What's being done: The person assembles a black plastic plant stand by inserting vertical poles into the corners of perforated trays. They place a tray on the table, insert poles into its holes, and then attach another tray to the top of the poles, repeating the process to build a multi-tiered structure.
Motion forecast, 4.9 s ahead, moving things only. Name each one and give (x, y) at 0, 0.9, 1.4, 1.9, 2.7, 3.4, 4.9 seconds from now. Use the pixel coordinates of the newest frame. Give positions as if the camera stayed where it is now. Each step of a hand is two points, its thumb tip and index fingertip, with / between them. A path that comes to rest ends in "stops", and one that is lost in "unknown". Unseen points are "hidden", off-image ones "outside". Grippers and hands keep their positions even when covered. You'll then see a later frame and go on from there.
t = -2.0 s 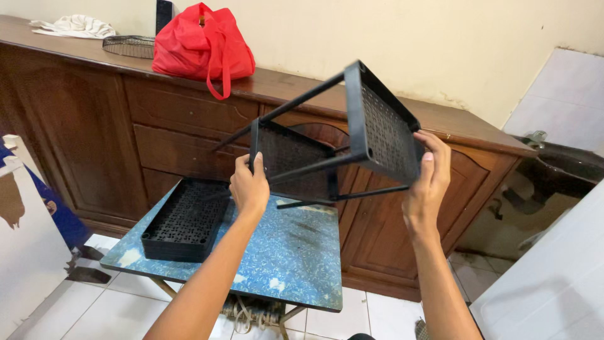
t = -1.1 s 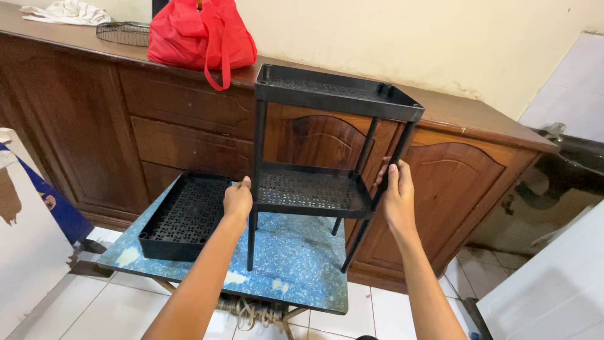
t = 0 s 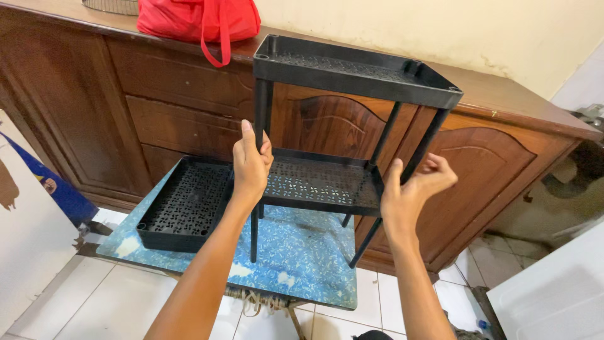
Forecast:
black two-tier plastic stand: (319, 178) (338, 172) (328, 174) (319, 176) (327, 179) (298, 171) (299, 179)
left hand: (243, 123)/(263, 153) (332, 157)/(327, 158) (326, 146)/(312, 137) (311, 168)/(300, 174) (312, 170)/(301, 183) (344, 179)/(335, 170) (373, 145)/(378, 121)
right hand: (403, 156)/(428, 158) (324, 186)/(323, 174) (323, 186)/(322, 177) (325, 184)/(325, 170) (404, 183)/(374, 181) (378, 185)/(362, 166) (375, 174)/(390, 156)

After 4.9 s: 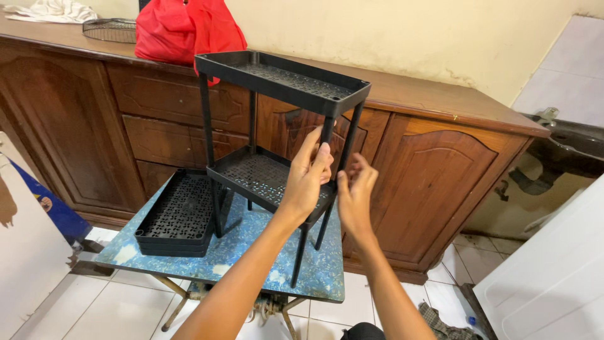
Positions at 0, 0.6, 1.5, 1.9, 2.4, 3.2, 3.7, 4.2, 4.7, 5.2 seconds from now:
black two-tier plastic stand: (269, 176) (289, 178) (301, 168) (296, 168) (294, 170) (293, 166) (286, 172) (286, 173) (284, 172) (291, 162)
left hand: (329, 144)/(334, 124) (272, 127)/(277, 117) (293, 156)/(293, 141) (296, 177)/(282, 178) (292, 182)/(282, 181) (290, 171)/(286, 176) (262, 216)/(247, 200) (252, 220)/(239, 183) (250, 223)/(240, 183) (311, 181)/(301, 155)
right hand: (340, 173)/(354, 157) (329, 175)/(326, 186) (317, 181)/(309, 195) (316, 198)/(317, 196) (317, 226)/(305, 243) (314, 192)/(305, 192) (310, 194)/(308, 198) (311, 194)/(309, 196) (304, 196)/(302, 194) (300, 204)/(307, 180)

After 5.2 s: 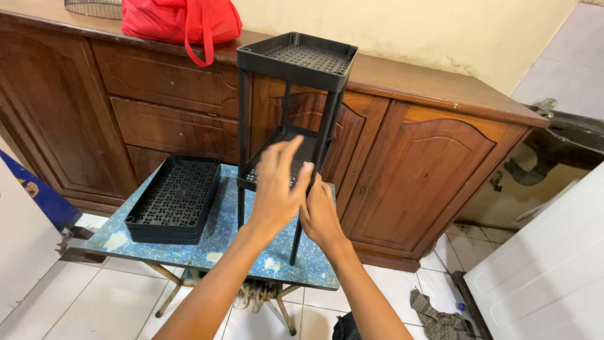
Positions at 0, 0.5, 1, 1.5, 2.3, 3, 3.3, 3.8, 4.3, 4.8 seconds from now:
black two-tier plastic stand: (288, 146) (282, 162) (280, 166) (282, 163) (278, 158) (280, 159) (271, 163) stops
left hand: (308, 166)/(299, 138) (266, 145)/(274, 135) (217, 128)/(234, 129) (213, 127)/(197, 111) (302, 185)/(294, 178) (301, 173)/(290, 179) (308, 174)/(304, 158) (309, 180)/(305, 161) stops
right hand: (296, 190)/(304, 165) (339, 178)/(337, 159) (363, 156)/(351, 162) (349, 164)/(336, 176) (343, 181)/(322, 201) (340, 185)/(333, 180) (345, 191)/(335, 182) (322, 191)/(323, 184) (326, 182)/(323, 179) (353, 166)/(356, 158)

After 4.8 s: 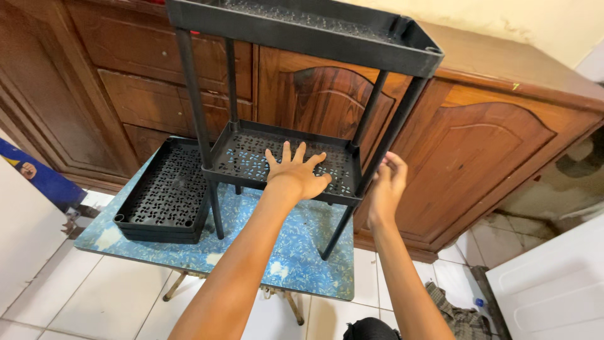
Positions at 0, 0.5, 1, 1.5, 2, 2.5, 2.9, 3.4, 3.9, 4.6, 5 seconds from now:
black two-tier plastic stand: (285, 158) (282, 150) (287, 149) (296, 148) (287, 155) (282, 163) (299, 148) (313, 137) (314, 132) (320, 127) (318, 124)
left hand: (329, 178)/(322, 154) (319, 166)/(318, 152) (300, 145)/(306, 138) (291, 146)/(277, 132) (273, 176)/(269, 157) (206, 203)/(191, 168) (231, 209)/(229, 184) (251, 197)/(242, 165) (252, 214)/(247, 184) (257, 219)/(262, 186) (259, 216)/(256, 184)
right hand: (383, 162)/(386, 153) (345, 175)/(334, 151) (312, 166)/(317, 158) (314, 170)/(312, 165) (299, 178)/(301, 165) (320, 200)/(330, 183) (347, 222)/(362, 206) (348, 213)/(358, 203) (340, 218)/(348, 213) (340, 219)/(346, 209) (341, 222)/(344, 206)

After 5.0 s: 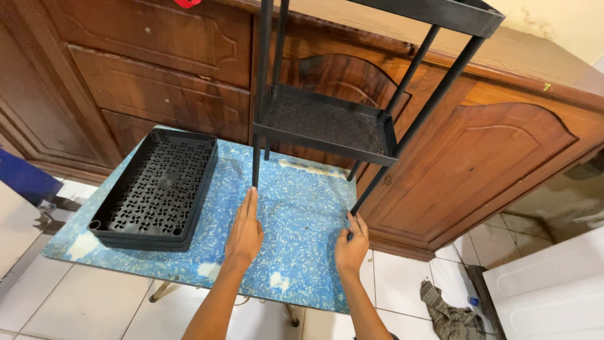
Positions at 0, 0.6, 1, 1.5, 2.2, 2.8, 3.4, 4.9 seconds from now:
black perforated tray: (158, 184) (158, 184) (158, 184) (164, 179) (181, 182) (284, 235) (292, 246) (294, 250)
left hand: (254, 225)/(251, 188) (255, 227)/(253, 196) (254, 240)/(258, 224) (117, 211)/(97, 188) (128, 210)/(108, 173) (219, 224)/(219, 205) (238, 255)/(230, 222) (261, 250)/(262, 227)
right hand: (346, 231)/(349, 213) (336, 227)/(343, 215) (297, 230)/(290, 212) (192, 206)/(208, 193) (237, 193)/(233, 181) (338, 219)/(332, 209) (326, 244)/(329, 226) (283, 248)/(281, 224)

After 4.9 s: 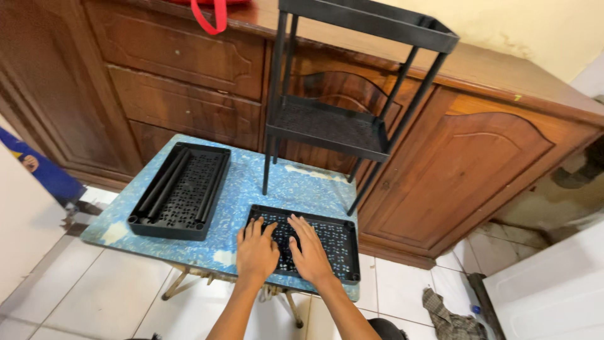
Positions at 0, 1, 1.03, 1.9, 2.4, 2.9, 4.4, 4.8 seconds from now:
black perforated tray: (302, 244) (302, 244) (302, 244) (301, 246) (310, 254) (309, 254) (288, 276) (294, 273)
black plastic pole: (211, 189) (211, 189) (211, 189) (237, 175) (246, 185) (262, 187) stops
left hand: (272, 243)/(272, 222) (206, 215)/(204, 197) (207, 214)/(202, 196) (252, 214)/(243, 203) (256, 212)/(253, 206) (260, 211)/(255, 200) (259, 214)/(259, 202) (258, 216)/(257, 198)
right hand: (292, 239)/(289, 218) (280, 243)/(286, 221) (280, 242)/(286, 221) (286, 248)/(286, 234) (291, 265)/(291, 232) (288, 264)/(294, 226) (264, 163)/(260, 151) (275, 197)/(274, 177)

